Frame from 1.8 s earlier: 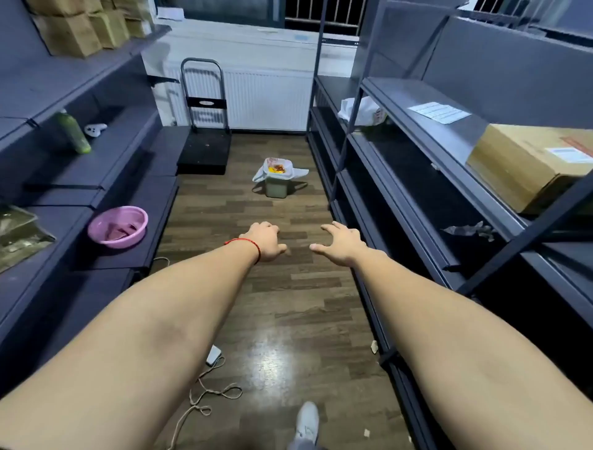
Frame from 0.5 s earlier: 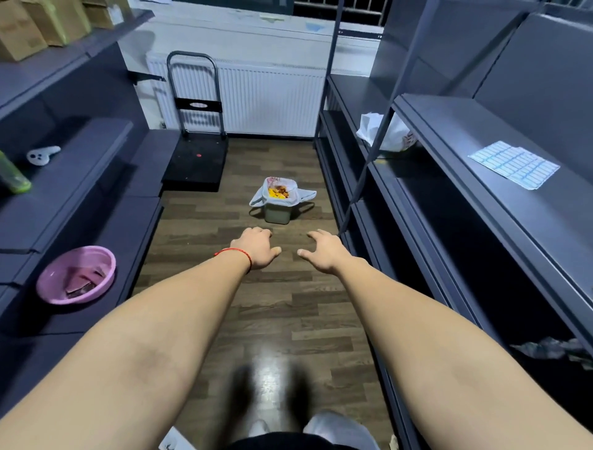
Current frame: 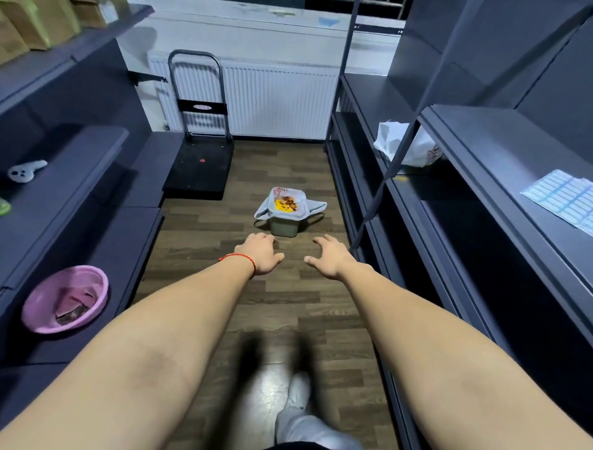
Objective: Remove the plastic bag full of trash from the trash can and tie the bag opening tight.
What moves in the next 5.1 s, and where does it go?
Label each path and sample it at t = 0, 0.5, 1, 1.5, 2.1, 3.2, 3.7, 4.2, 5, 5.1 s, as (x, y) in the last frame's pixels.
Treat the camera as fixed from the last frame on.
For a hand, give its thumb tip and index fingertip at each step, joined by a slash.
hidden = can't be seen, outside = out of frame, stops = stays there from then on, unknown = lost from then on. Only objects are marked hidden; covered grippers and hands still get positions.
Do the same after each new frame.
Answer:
white plastic bag full of yellow trash: (287, 204) (287, 204) (287, 204) (287, 204) (287, 204) (287, 204) (287, 204) (287, 203) (288, 183) (289, 180)
left hand: (283, 253)/(272, 240) (297, 197)/(286, 189) (291, 167)/(282, 161) (284, 143)/(278, 135) (290, 147)/(282, 145) (264, 214)/(262, 212) (269, 215)/(264, 210) (270, 215)/(266, 211) (267, 194)/(263, 189) (271, 191)/(267, 184)
right hand: (305, 258)/(316, 238) (313, 203)/(319, 190) (306, 172)/(312, 160) (301, 145)/(308, 139) (309, 144)/(312, 141) (314, 212)/(314, 209) (317, 213)/(317, 211) (318, 212)/(318, 209) (316, 197)/(315, 185) (313, 194)/(312, 181)

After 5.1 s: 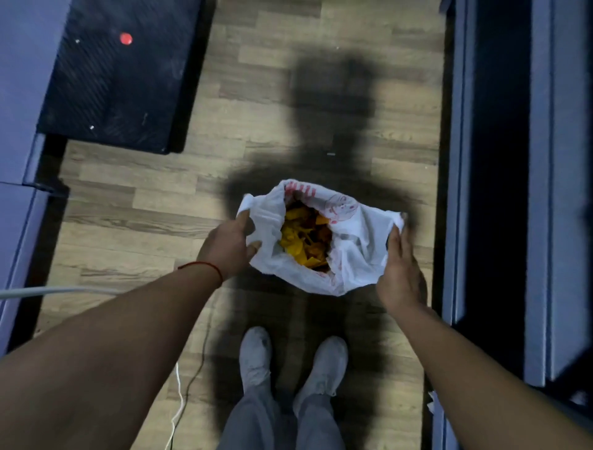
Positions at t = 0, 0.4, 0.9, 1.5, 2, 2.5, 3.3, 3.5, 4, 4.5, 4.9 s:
white plastic bag full of yellow trash: (315, 238) (318, 234) (304, 240) (298, 230) (282, 247) (275, 239) (274, 238) (276, 237) (280, 243) stops
left hand: (259, 241)/(250, 207) (282, 239)/(266, 209) (276, 238)/(274, 248) (273, 234)/(284, 208) (266, 227)/(275, 209) (253, 224)/(262, 214) (279, 235)/(278, 223) (276, 252)/(283, 232) (273, 249)/(278, 233) (272, 252)/(274, 240) (272, 243)/(276, 232)
right hand: (387, 270)/(397, 222) (364, 264)/(385, 206) (309, 278)/(318, 221) (293, 277)/(279, 262) (277, 227)/(266, 209) (290, 216)/(282, 214) (285, 260)/(261, 239) (288, 266)/(266, 255) (284, 254)/(286, 265) (274, 263)/(271, 257) (286, 243)/(281, 239)

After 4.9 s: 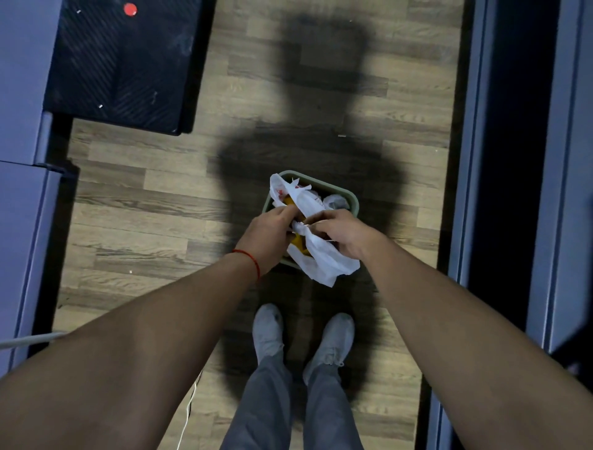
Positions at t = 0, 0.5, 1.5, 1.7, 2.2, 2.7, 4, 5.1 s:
white plastic bag full of yellow trash: (309, 230) (311, 229) (312, 228) (312, 227) (315, 230) (313, 227) (298, 217) outside
left hand: (297, 229)/(300, 218) (298, 232)/(296, 200) (256, 230)/(243, 216) (253, 229)/(244, 198) (232, 231)/(220, 208) (232, 232)/(228, 239) (311, 231)/(304, 233) (259, 403)/(238, 310)
right hand: (308, 228)/(303, 225) (326, 207)/(327, 198) (357, 218)/(360, 206) (367, 220)/(371, 190) (385, 230)/(394, 197) (390, 226)/(391, 217) (298, 231)/(305, 197) outside/(516, 275)

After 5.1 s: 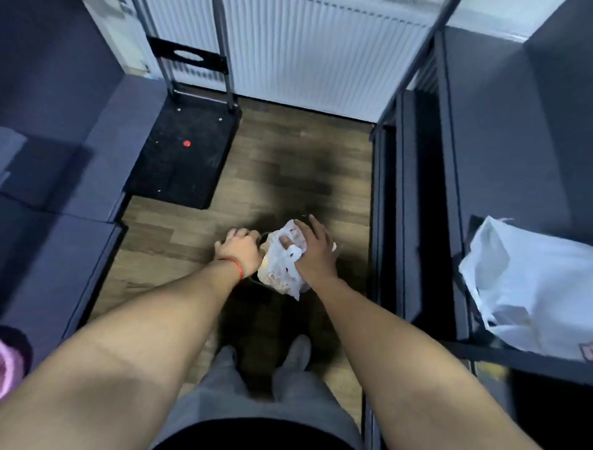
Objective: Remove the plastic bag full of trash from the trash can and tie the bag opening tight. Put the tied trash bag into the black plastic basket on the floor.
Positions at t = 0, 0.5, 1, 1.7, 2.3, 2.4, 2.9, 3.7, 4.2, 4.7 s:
white plastic bag full of yellow trash: (284, 259) (275, 410) outside outside hidden hidden hidden hidden hidden hidden
left hand: (264, 245)/(258, 239) (283, 353)/(285, 329) outside outside unknown
right hand: (287, 242)/(294, 221) (322, 377)/(312, 375) outside outside unknown

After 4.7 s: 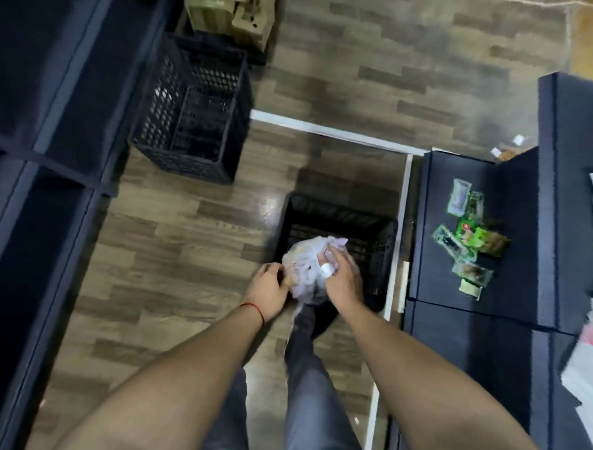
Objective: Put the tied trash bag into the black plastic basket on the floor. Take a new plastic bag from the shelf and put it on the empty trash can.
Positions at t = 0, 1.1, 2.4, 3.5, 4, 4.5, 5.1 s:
white plastic bag full of yellow trash: (313, 269) (287, 252) hidden hidden hidden hidden hidden
left hand: (286, 278)/(281, 273) (242, 266)/(239, 262) outside outside unknown
right hand: (319, 254)/(326, 248) (290, 273)/(296, 250) outside outside unknown

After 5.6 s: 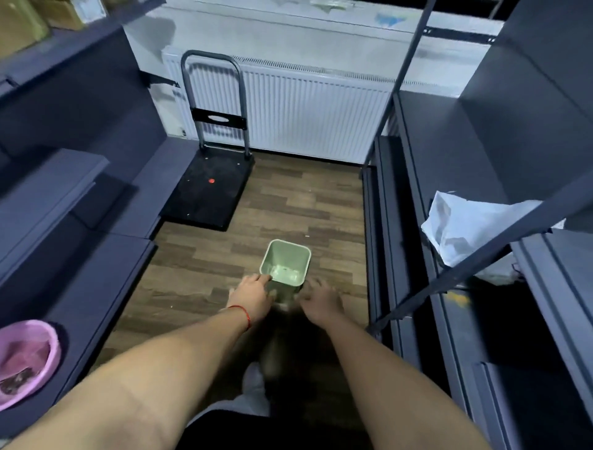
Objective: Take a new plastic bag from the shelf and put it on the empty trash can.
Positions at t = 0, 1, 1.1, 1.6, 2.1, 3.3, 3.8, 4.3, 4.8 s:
empty white plastic bag with red and yellow logo: (482, 232) (482, 232) (482, 232) (481, 226) (367, 199) (292, 239) (280, 248) (281, 251) (280, 260)
left hand: (274, 291)/(270, 277) (372, 213)/(369, 207) (377, 216)/(374, 211) (369, 218)/(366, 210) (310, 193)/(309, 183) (281, 233)/(275, 228) (285, 236)/(284, 231) (277, 248)/(274, 239) (274, 262)/(265, 254)
right hand: (293, 296)/(303, 279) (417, 227)/(431, 223) (419, 229)/(431, 225) (403, 207)/(425, 210) (314, 166)/(330, 163) (325, 238)/(329, 234) (291, 246)/(287, 235) (294, 246)/(296, 236) (290, 256)/(290, 245)

